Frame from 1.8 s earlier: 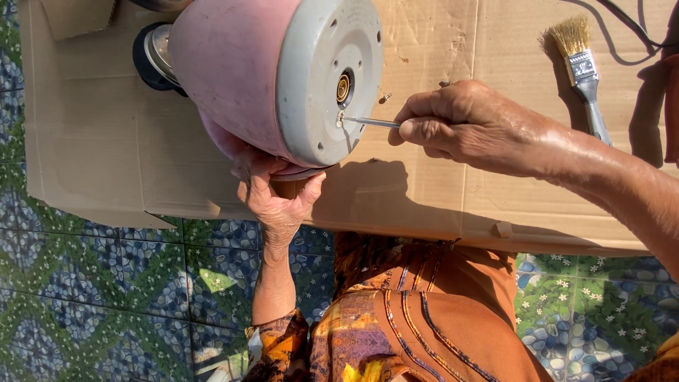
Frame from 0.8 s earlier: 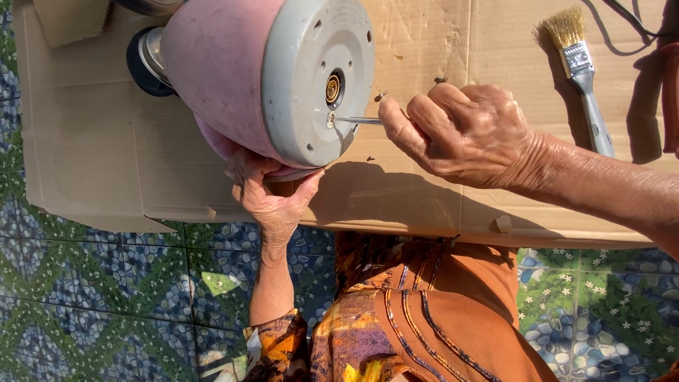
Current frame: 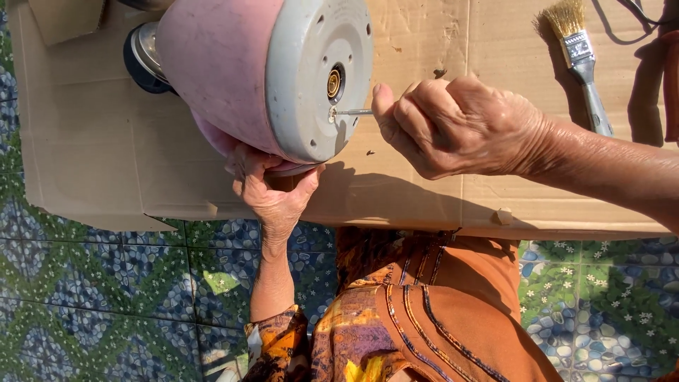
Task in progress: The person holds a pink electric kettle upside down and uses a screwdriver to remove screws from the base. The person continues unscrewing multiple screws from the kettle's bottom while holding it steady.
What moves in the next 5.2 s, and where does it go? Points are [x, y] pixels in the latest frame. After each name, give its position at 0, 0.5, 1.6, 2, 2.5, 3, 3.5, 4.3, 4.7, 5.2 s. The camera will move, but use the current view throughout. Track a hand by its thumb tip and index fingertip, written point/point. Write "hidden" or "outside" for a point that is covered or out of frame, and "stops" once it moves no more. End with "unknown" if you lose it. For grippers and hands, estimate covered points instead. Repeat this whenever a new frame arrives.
small screwdriver: [371, 111] [382, 115] [360, 109] [389, 110] [383, 111] [372, 108] [387, 105] [375, 104] [392, 104] [384, 116]
right hand: [400, 107]/[387, 91] [385, 119]/[395, 145] [376, 86]/[397, 98] [422, 112]/[402, 101] [394, 110]/[386, 122] [385, 88]/[382, 83] [393, 101]/[402, 106] [407, 77]/[401, 97] [390, 122]/[401, 98] [392, 122]/[375, 137]

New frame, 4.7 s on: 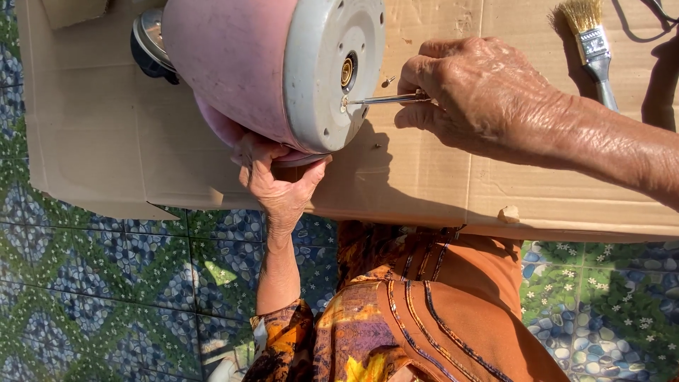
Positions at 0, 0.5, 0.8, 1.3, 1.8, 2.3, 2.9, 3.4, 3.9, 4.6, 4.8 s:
small screwdriver: [403, 99] [395, 110] [385, 102] [396, 99] [398, 100] [396, 98] [388, 110] [401, 118] [402, 118] [402, 112] [401, 110]
right hand: [401, 117]/[413, 92] [404, 116]/[385, 131] [426, 87]/[390, 82] [403, 97]/[422, 93] [397, 113]/[416, 89] [404, 78]/[423, 96] [393, 124]/[403, 96] [424, 123]/[406, 122] [419, 123]/[405, 124] [410, 116]/[406, 114] [410, 110]/[412, 106]

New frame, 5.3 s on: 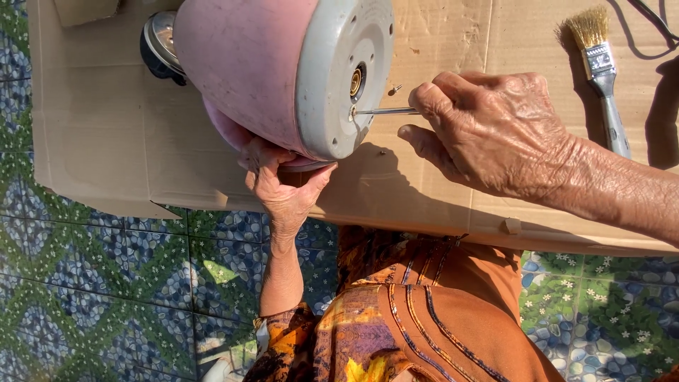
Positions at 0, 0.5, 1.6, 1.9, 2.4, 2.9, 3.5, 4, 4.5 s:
small screwdriver: [407, 110] [408, 109] [405, 108] [404, 109] [420, 109] [386, 80] [395, 69] [395, 87] [476, 72]
right hand: [406, 126]/[422, 102] [417, 108]/[426, 106] [415, 108]/[421, 110] [438, 79]/[432, 103] [446, 97]/[422, 91] [356, 92]/[375, 118] [361, 103]/[378, 113] [383, 121]/[382, 114] [474, 91]/[475, 84]

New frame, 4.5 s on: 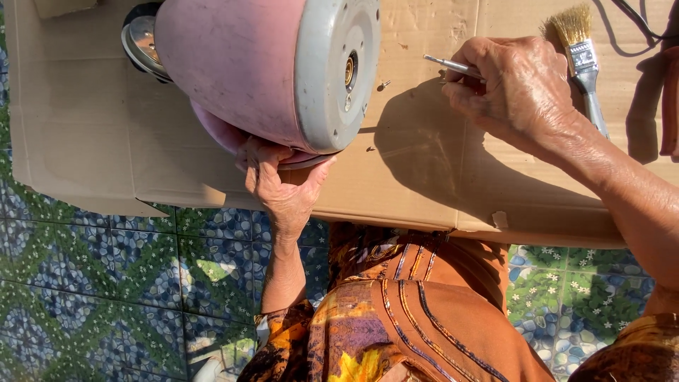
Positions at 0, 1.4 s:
small screwdriver: [465, 69] [500, 73]
right hand: [463, 88]/[463, 81] [509, 84]/[519, 69]

